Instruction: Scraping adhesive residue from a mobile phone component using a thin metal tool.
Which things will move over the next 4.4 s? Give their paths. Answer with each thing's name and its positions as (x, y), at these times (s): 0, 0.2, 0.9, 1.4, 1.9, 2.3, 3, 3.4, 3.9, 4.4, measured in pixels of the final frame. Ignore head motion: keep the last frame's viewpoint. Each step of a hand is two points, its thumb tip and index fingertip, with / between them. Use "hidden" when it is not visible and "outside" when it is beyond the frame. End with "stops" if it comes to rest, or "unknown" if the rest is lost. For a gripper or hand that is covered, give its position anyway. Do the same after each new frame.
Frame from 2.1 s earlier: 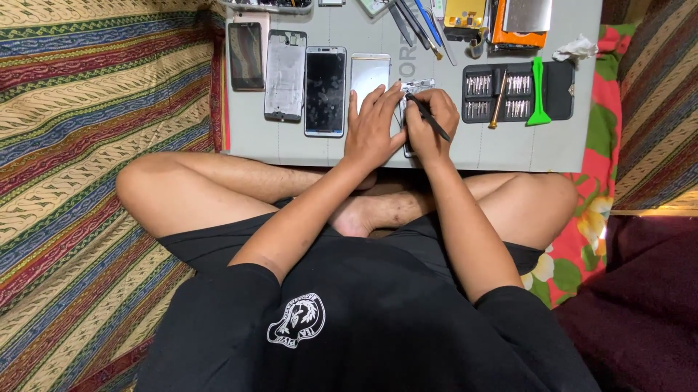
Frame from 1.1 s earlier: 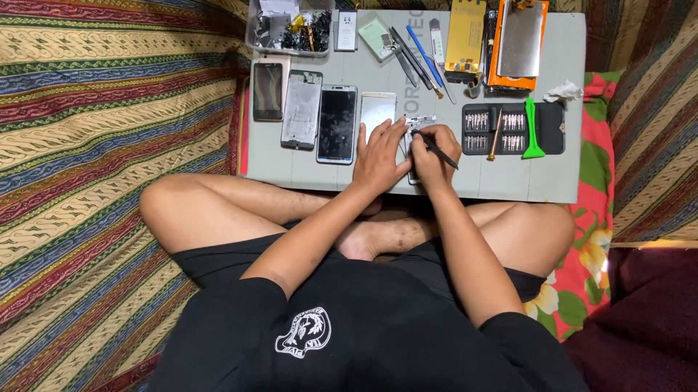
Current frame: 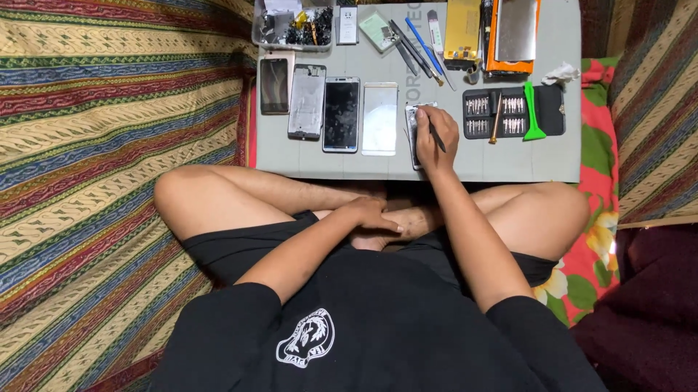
thin black scraping tool: (434, 132) (434, 131) (432, 132) (435, 137) (439, 133) (442, 118) (443, 120) (446, 119) (444, 118) (448, 113)
left hand: (400, 230)/(381, 215) (389, 242)/(371, 216) (380, 220)/(373, 200) (378, 213)/(372, 196) (399, 227)/(408, 217) (413, 145)/(408, 128) stops

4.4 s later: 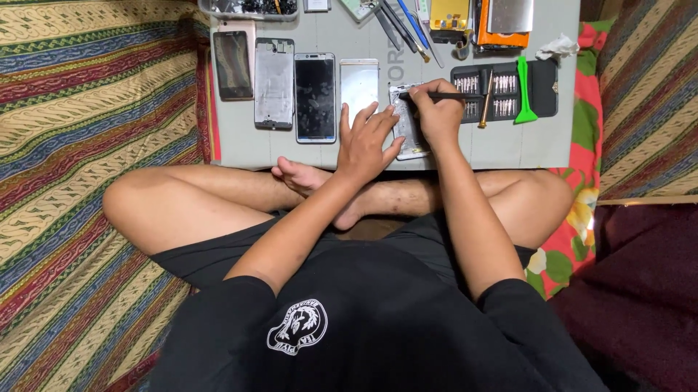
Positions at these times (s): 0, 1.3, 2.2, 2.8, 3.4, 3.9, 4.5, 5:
thin black scraping tool: (440, 96) (434, 94) (433, 100) (427, 114) (410, 133) stops
right hand: (415, 91)/(416, 93) (409, 93)/(411, 94) (408, 96)/(409, 97) (401, 102)/(403, 103) (398, 116)/(398, 114) stops

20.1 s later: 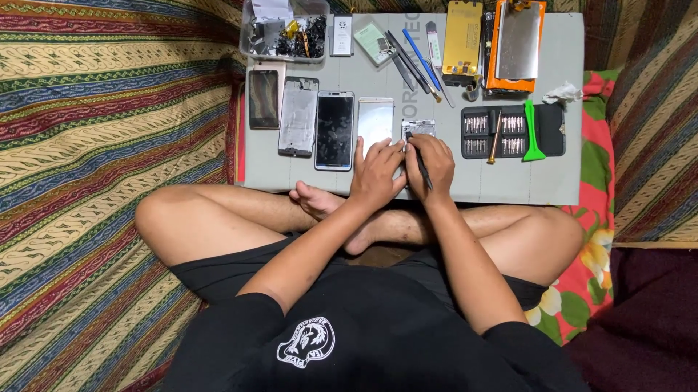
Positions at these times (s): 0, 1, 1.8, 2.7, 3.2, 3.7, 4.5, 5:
left hand: (405, 170)/(404, 156) (403, 169)/(403, 158) (404, 169)/(403, 157) (405, 169)/(404, 156) (407, 167)/(406, 156) (404, 141)/(406, 133) (403, 125)/(404, 127) (403, 100)/(401, 97)
right hand: (408, 144)/(407, 143) (406, 142)/(405, 141) (406, 143)/(406, 142) (412, 144)/(414, 138) (419, 144)/(421, 142) stops

